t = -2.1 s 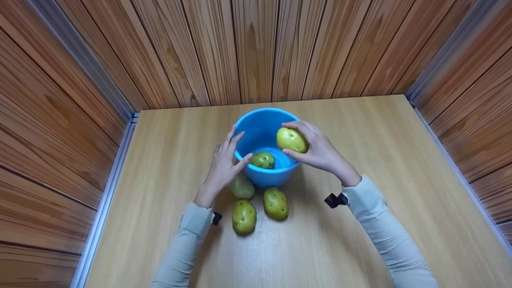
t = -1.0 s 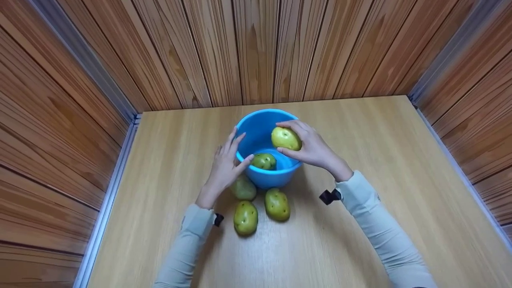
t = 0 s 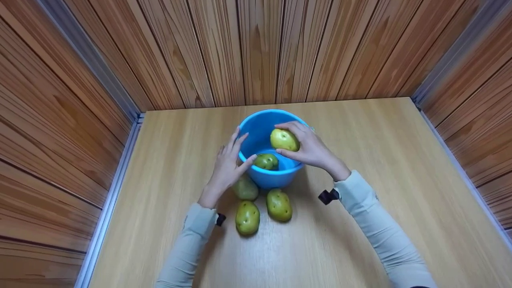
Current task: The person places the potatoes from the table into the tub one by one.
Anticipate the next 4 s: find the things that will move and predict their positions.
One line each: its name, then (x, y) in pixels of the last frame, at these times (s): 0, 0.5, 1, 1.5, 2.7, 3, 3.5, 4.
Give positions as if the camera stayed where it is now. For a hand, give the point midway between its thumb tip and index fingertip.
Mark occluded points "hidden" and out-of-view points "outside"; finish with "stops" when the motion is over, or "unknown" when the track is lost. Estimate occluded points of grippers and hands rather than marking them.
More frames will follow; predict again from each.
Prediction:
yellow-green potato: (285, 141) (283, 141) (274, 165) stops
right hand: (281, 140) (279, 139) (282, 138) (282, 139) (287, 142) (290, 145) (296, 148) (301, 151)

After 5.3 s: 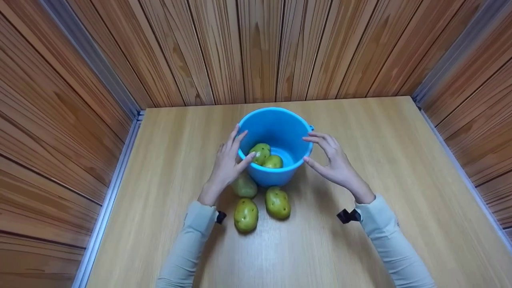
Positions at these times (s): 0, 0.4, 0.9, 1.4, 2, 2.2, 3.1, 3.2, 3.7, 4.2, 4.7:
right hand: (308, 150) (307, 150) (306, 149) (304, 144) (302, 141) (301, 140) unknown

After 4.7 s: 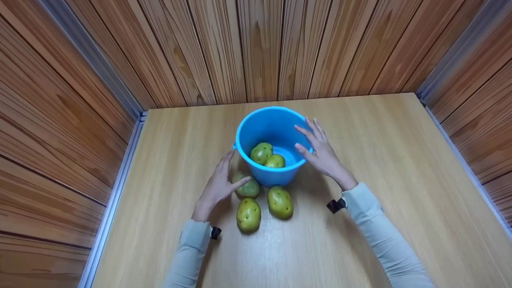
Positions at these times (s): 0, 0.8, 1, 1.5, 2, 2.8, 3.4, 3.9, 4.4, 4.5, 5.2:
left hand: (244, 164) (251, 171) (252, 172) (254, 177) (256, 179) (256, 179) (257, 181) (258, 179) (256, 177) (255, 176) (251, 176)

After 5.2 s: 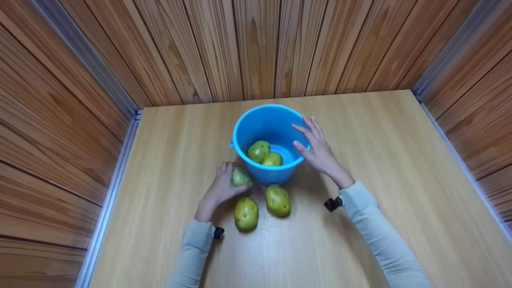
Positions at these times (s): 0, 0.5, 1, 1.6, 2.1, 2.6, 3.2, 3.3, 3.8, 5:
pale green pear-shaped potato: (240, 177) (238, 175) (233, 171) (229, 168) (223, 166) (217, 161) (216, 156) (217, 155) (218, 149) (230, 141)
left hand: (249, 174) (247, 172) (242, 168) (237, 163) (231, 161) (226, 156) (226, 152) (226, 151) (228, 146) (240, 137)

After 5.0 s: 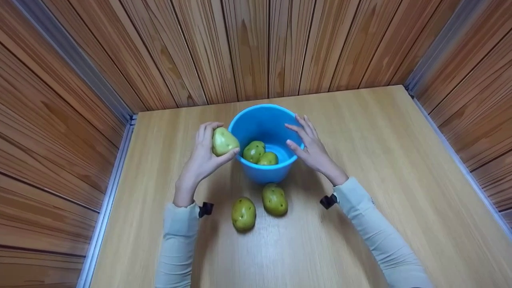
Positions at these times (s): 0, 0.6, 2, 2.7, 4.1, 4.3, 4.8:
pale green pear-shaped potato: (224, 142) (236, 141) (248, 142) (251, 142) (254, 156) stops
left hand: (234, 138) (245, 137) (257, 138) (261, 138) (256, 139) (255, 141) (251, 145)

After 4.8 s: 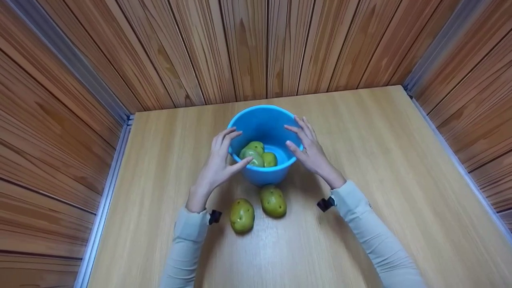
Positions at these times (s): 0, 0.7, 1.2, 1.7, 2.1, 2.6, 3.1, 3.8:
left hand: (249, 146) (243, 153) (238, 159) (238, 163) (238, 166) (238, 170) (241, 175) (248, 186)

